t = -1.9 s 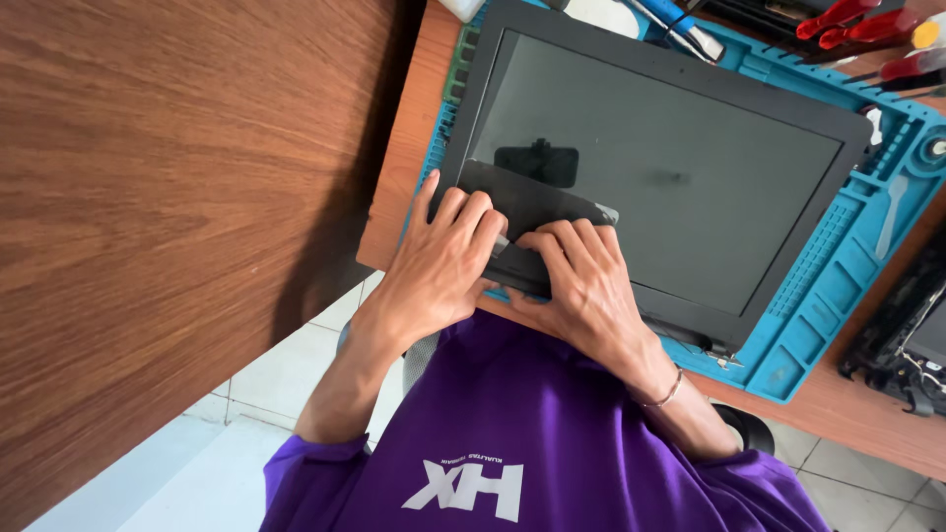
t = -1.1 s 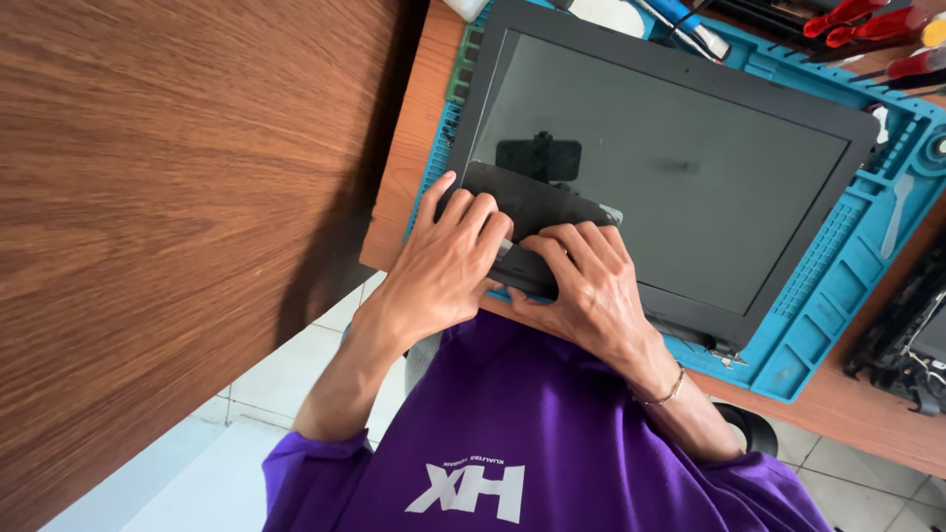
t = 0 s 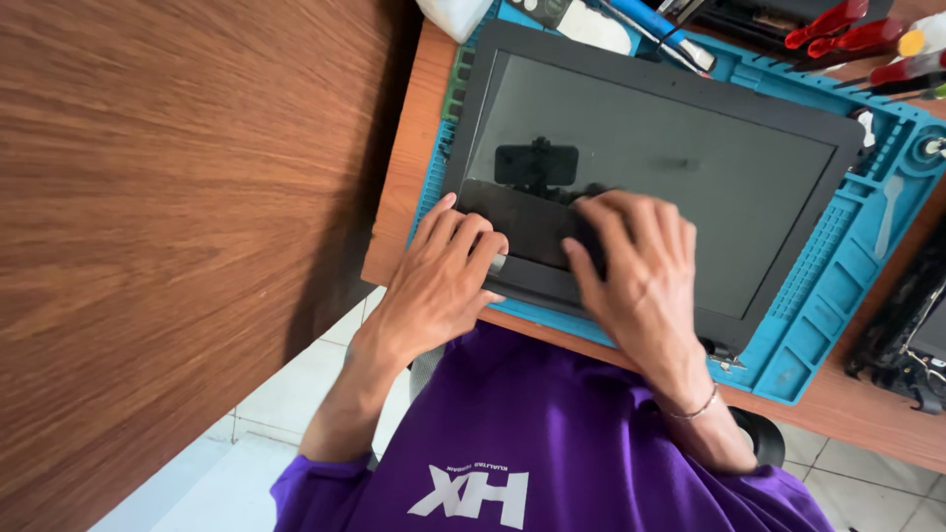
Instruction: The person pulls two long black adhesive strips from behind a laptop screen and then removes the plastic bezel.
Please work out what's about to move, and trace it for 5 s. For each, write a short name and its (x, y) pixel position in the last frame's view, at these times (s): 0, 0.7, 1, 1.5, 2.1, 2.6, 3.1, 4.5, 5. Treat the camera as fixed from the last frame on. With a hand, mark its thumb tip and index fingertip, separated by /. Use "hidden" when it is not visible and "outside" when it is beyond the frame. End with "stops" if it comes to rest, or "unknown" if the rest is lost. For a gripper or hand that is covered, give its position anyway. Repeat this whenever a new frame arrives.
thin black plastic pry sheet: (529, 225) (536, 225) (531, 222) (530, 221) (531, 219) (530, 222) (534, 207) (547, 180) (548, 178)
left hand: (496, 296)/(500, 252) (498, 294)/(503, 247) (500, 289)/(502, 241) (500, 293)/(493, 253) (467, 278)/(443, 246) stops
right hand: (573, 243)/(586, 204) (592, 254)/(605, 206) (580, 244)/(571, 202) (506, 244)/(485, 202) (510, 241)/(535, 174) (503, 236)/(522, 172) (523, 234)/(563, 144) (492, 159)/(512, 151) (492, 154)/(499, 150)

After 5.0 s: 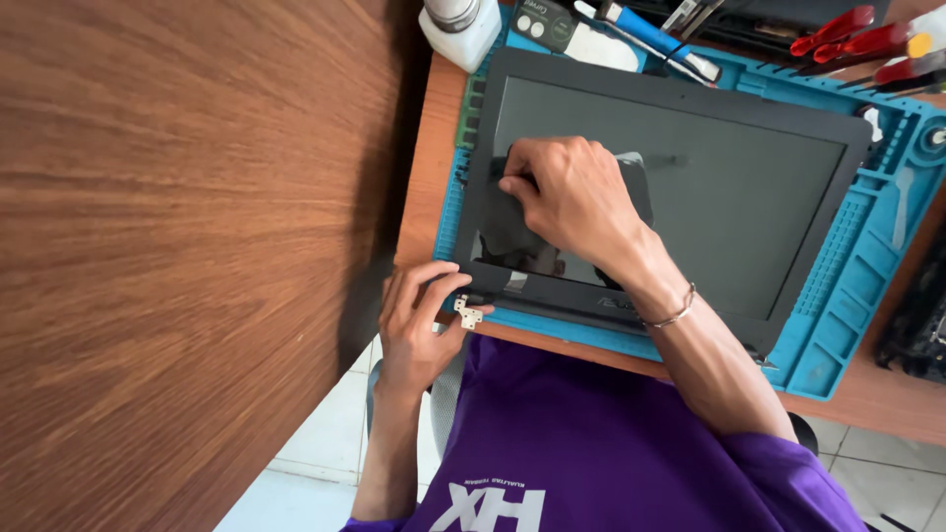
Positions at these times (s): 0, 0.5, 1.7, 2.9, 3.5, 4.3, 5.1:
thin black plastic pry sheet: (565, 202) (563, 217) (566, 192) (568, 247) (569, 208) (567, 203) (570, 159)
right hand: (509, 182)/(515, 178) (507, 190)/(518, 186) (507, 169)/(516, 164) (519, 202)/(523, 191) (507, 182)/(514, 178) (612, 194)/(632, 155) (560, 189)/(573, 212)

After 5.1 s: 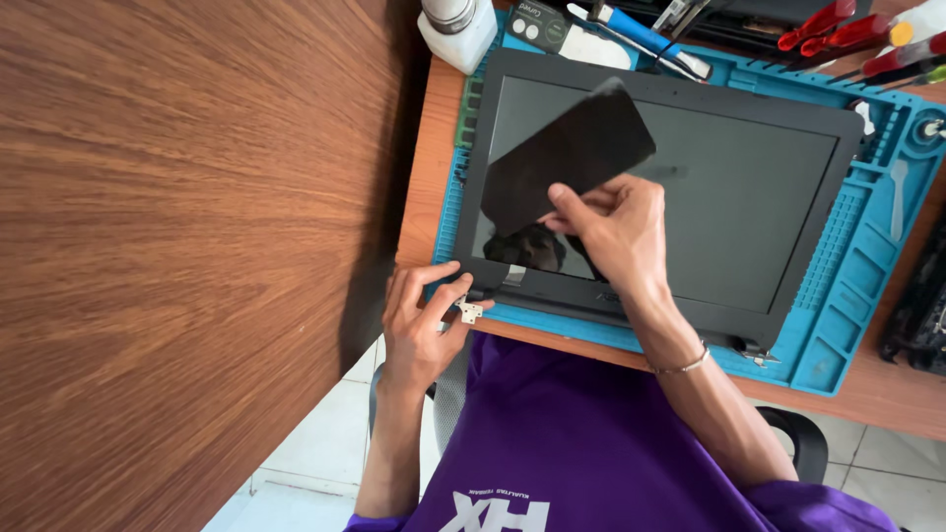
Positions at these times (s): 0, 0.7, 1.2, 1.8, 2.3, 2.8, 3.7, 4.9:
thin black plastic pry sheet: (568, 157) (562, 135) (569, 142) (564, 157) (562, 146) (563, 155) (561, 173) (532, 193)
right hand: (559, 185)/(572, 209) (561, 156)/(565, 176) (537, 187)/(551, 198) (528, 198)/(535, 194) (532, 188)/(541, 197) (524, 200)/(535, 218) (531, 214)/(529, 207) (496, 243)/(513, 254)

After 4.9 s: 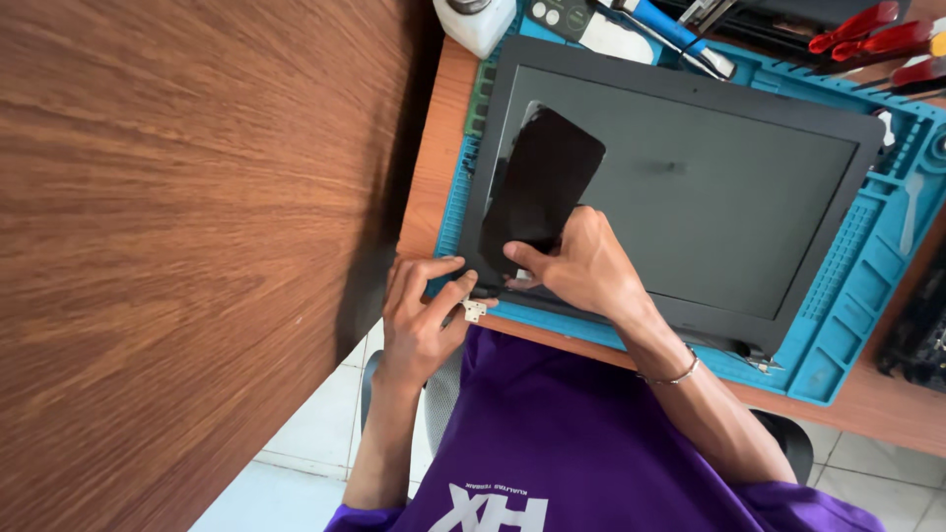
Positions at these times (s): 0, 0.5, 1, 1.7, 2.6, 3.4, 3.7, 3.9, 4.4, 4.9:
thin black plastic pry sheet: (540, 189) (553, 156) (584, 158) (614, 47) (604, 81) (582, 114) (561, 128) (561, 128) (563, 124) (599, 100)
right hand: (500, 240)/(516, 252) (517, 215)/(527, 236) (536, 211)/(533, 208) (543, 107)/(541, 116) (528, 135)/(530, 138) (516, 178)/(517, 188) (504, 194)/(509, 203) (500, 189)/(507, 203) (532, 175)/(531, 179) (540, 151)/(541, 161)

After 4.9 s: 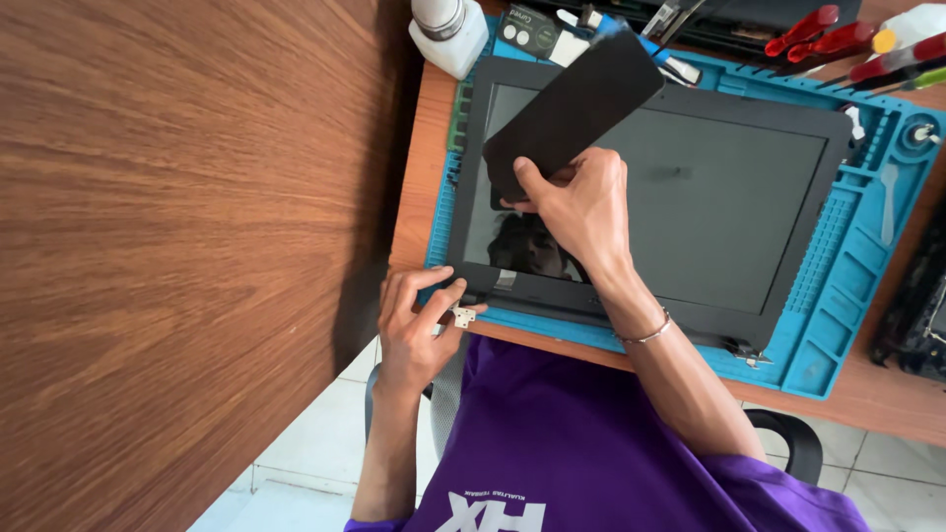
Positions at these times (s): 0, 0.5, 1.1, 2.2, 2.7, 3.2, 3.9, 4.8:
thin black plastic pry sheet: (573, 112) (574, 100) (564, 75) (560, 127) (548, 109) (550, 120) (542, 171) (533, 193)
right hand: (521, 163)/(523, 172) (524, 147)/(517, 152) (513, 125)/(507, 129) (506, 170)/(511, 190) (504, 160)/(505, 175) (502, 165)/(504, 180) (496, 210)/(502, 205) (494, 230)/(500, 223)

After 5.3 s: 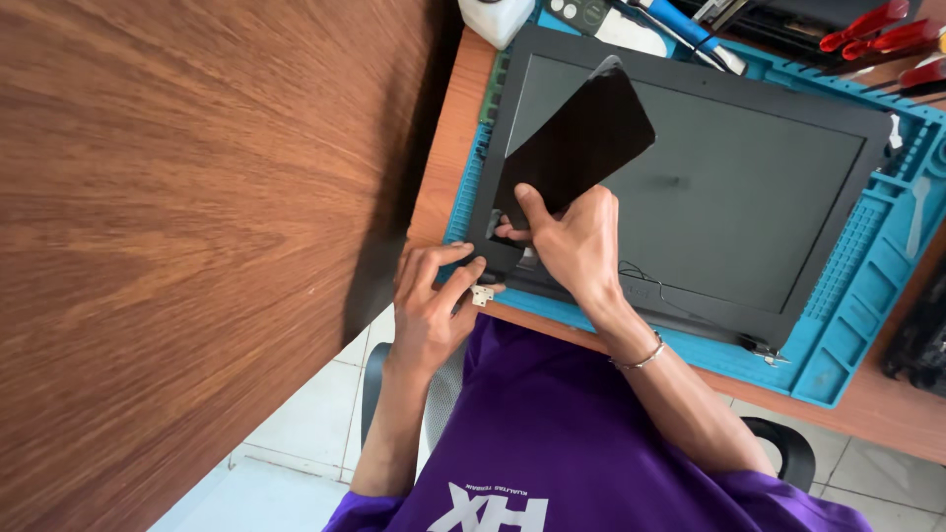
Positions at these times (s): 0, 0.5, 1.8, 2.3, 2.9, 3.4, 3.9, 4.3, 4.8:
thin black plastic pry sheet: (572, 148) (567, 132) (577, 107) (571, 99) (575, 94) (601, 92) (607, 95) (604, 96) (595, 76)
laptop screen with black bezel: (678, 186) (678, 188) (675, 186) (675, 185) (685, 176) (709, 171) (718, 177) stops
left hand: (492, 286)/(481, 261) (491, 287)/(481, 263) (494, 287)/(481, 264) (501, 190)/(470, 159) (504, 173)/(481, 146) (526, 179)/(492, 132) (530, 182)/(505, 111) (534, 184)/(517, 109) (537, 167)/(513, 138)
right hand: (520, 187)/(516, 211) (520, 187)/(524, 196) (523, 154)/(525, 167) (524, 150)/(525, 158) (534, 153)/(531, 166) (555, 153)/(549, 161) (562, 154)/(565, 161) (561, 156)/(566, 170) (567, 138)/(569, 144)

